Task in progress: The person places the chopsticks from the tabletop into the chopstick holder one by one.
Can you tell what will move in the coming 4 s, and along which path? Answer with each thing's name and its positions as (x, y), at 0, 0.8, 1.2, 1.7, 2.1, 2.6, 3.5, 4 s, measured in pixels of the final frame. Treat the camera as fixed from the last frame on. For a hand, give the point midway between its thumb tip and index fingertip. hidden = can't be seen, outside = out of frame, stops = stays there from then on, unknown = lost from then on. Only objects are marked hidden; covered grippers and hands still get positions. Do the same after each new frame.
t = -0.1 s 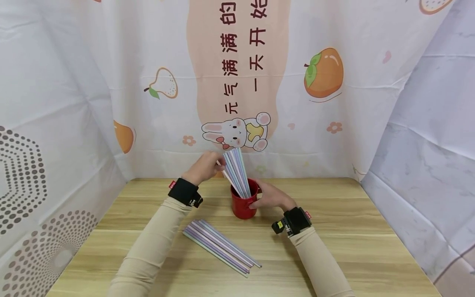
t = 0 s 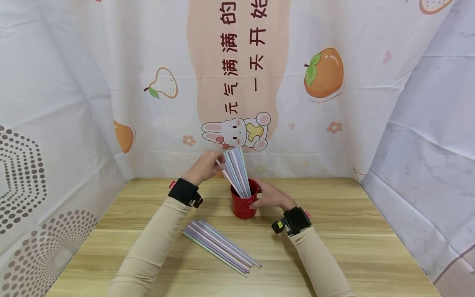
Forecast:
pink chopstick: hidden hidden hidden hidden hidden (229, 241) (228, 233) (221, 221)
left hand: (227, 166) (224, 164) (220, 193) (215, 222) (212, 228) (210, 230) (209, 214) (206, 200)

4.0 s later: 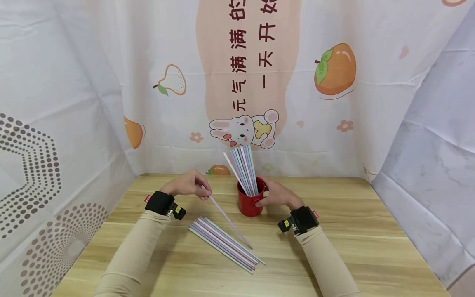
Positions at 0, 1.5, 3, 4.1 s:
pink chopstick: (227, 218) (219, 171) (236, 175) (235, 175)
left hand: (213, 197) (204, 157) (232, 156) (216, 221)

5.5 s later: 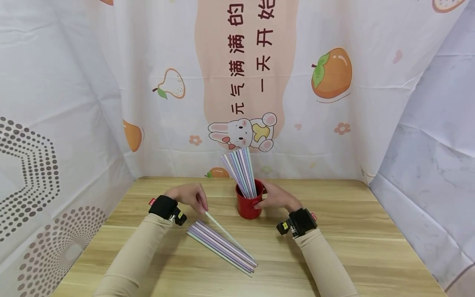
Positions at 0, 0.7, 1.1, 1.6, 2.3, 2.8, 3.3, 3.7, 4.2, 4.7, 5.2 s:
pale green chopstick: (229, 236) (220, 222) (214, 203) (216, 190) (214, 171) (229, 181) (234, 182) stops
left hand: (208, 215) (203, 198) (201, 185) (200, 171) (199, 155) (216, 163) (225, 166) (229, 162) (227, 166) (220, 196) (213, 223)

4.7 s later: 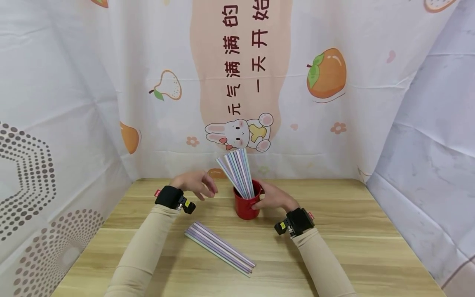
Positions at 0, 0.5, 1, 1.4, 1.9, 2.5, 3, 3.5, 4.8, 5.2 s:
pink chopstick: (226, 243) (226, 243) (226, 243) (228, 244) (230, 238) (225, 236) (219, 224) (211, 197) (221, 174) (229, 178)
left hand: (218, 196) (211, 224) (208, 231) (207, 231) (206, 229) (206, 218) (204, 203) (201, 183) (208, 159) (223, 166)

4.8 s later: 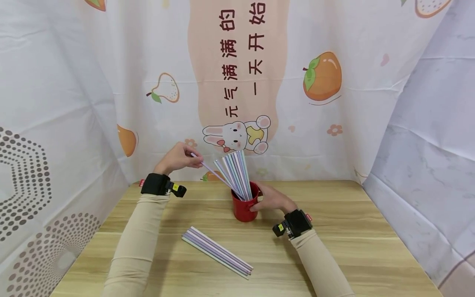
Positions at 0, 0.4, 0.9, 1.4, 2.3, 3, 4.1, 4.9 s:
pink chopstick: (218, 176) (227, 180) (230, 180) (231, 181) hidden hidden hidden hidden
left hand: (205, 161) (221, 169) (228, 169) (228, 171) (208, 224) (201, 233) (200, 236) (198, 225)

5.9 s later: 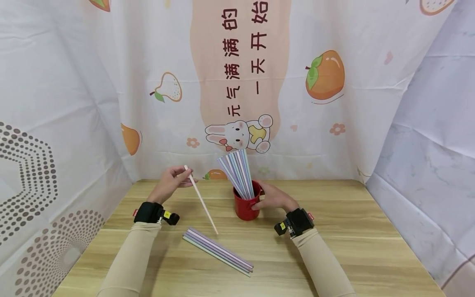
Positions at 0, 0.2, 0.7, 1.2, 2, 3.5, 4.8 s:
cream chopstick: (202, 200) (206, 186) (218, 165) (227, 172) (234, 180) hidden hidden
left hand: (195, 174) (196, 161) (206, 143) (219, 151) (232, 164) (200, 236) (198, 234)

